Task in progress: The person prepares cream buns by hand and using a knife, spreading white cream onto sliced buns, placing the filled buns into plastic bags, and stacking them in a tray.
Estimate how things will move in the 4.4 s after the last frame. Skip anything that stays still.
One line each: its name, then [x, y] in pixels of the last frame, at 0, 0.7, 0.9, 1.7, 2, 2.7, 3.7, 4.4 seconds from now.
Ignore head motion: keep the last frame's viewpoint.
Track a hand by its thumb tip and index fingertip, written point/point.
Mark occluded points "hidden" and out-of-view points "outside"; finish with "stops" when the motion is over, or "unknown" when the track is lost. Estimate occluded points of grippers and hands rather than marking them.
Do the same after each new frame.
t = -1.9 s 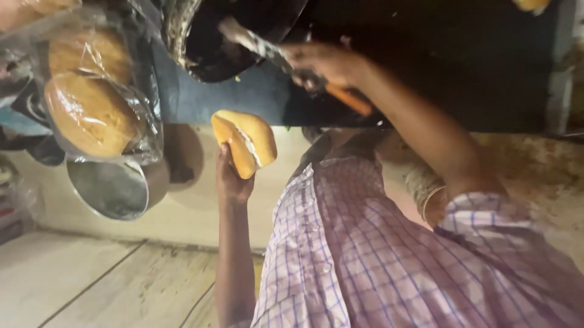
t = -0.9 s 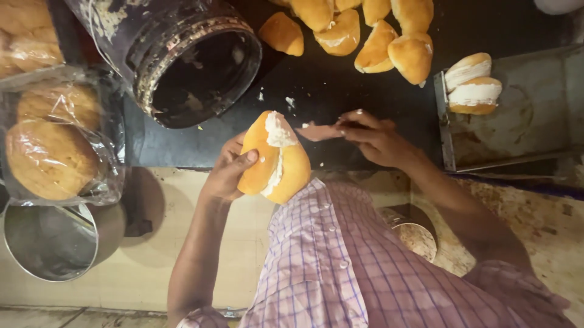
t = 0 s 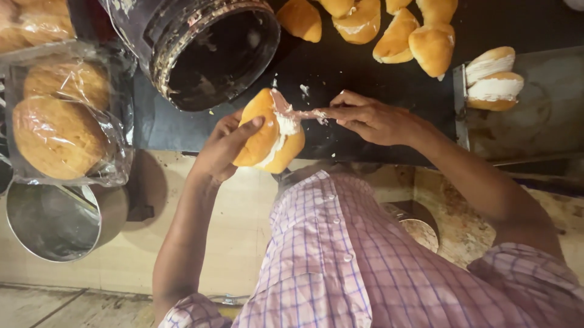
orange-handled knife: [333, 115] [343, 113] [347, 120] [363, 109] [365, 112] [358, 101] [364, 109] [433, 149]
sliced bun: [269, 132] [261, 108] [254, 100] [293, 124] [308, 139] [296, 128] [291, 105] [364, 81]
left hand: [261, 121]/[273, 113] [249, 110]/[253, 94] [246, 102]/[247, 88] [271, 118]/[286, 96] [286, 133]/[305, 105] [282, 121]/[294, 102] [271, 100]/[281, 84] [346, 76]/[346, 57]
right hand: [339, 126]/[317, 112] [349, 121]/[320, 110] [348, 124]/[318, 114] [364, 123]/[353, 105] [361, 120]/[350, 104] [364, 115]/[346, 100] [369, 126]/[356, 108] [427, 157]/[425, 142]

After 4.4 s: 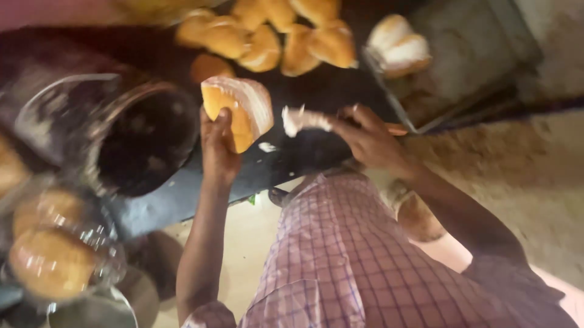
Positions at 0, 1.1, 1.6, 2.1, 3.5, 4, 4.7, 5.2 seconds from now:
orange-handled knife: [339, 124] [562, 85] [565, 85] [566, 90] [381, 99] [359, 81] [232, 138] hidden
sliced bun: [237, 109] [413, 67] [418, 70] [413, 70] [390, 56] stops
sliced bun: [211, 68] [211, 68] [211, 68] [211, 68] [188, 78] [194, 72] [193, 191] [155, 281]
left hand: [225, 111]/[220, 94] [437, 78]/[413, 55] [438, 84]/[424, 62] [436, 91]/[439, 48] [197, 75]/[178, 77] [191, 60]/[181, 67] [172, 204]/[178, 187] [130, 302]/[138, 278]
right hand: [341, 133]/[329, 124] [549, 102]/[563, 79] [556, 100]/[574, 75] [556, 106]/[570, 82] [387, 111]/[379, 90] [366, 99]/[359, 72] [242, 146]/[226, 130] [133, 178]/[135, 173]

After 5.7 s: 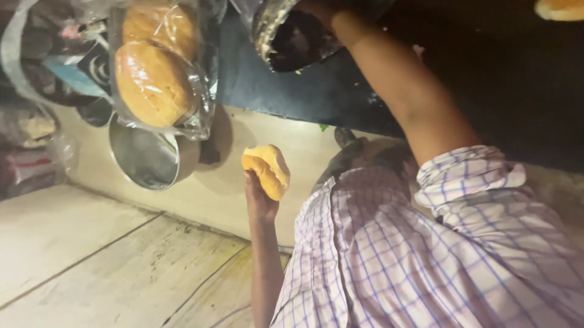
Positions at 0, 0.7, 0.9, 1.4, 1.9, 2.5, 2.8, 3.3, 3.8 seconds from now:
orange-handled knife: hidden [430, 79] [442, 92] [447, 105] [449, 92] [457, 89] [466, 92] [466, 104] [469, 88]
sliced bun: [266, 170] [365, 114] [401, 129] [426, 145] [420, 139] [404, 105] [386, 86] [373, 75] [428, 127]
left hand: [245, 173]/[258, 156] [338, 105]/[354, 86] [373, 118]/[386, 93] [397, 132]/[404, 102] [401, 125]/[408, 106] [386, 92]/[393, 80] [367, 73]/[374, 62] [343, 66]/[362, 51] [403, 113]/[415, 82]
right hand: [309, 25]/[307, 19] [433, 93]/[421, 69] [444, 104]/[437, 96] [448, 115]/[439, 104] [455, 107]/[444, 105] [462, 100]/[441, 87] [470, 101]/[440, 89] [461, 114]/[445, 102] [461, 97]/[450, 87]

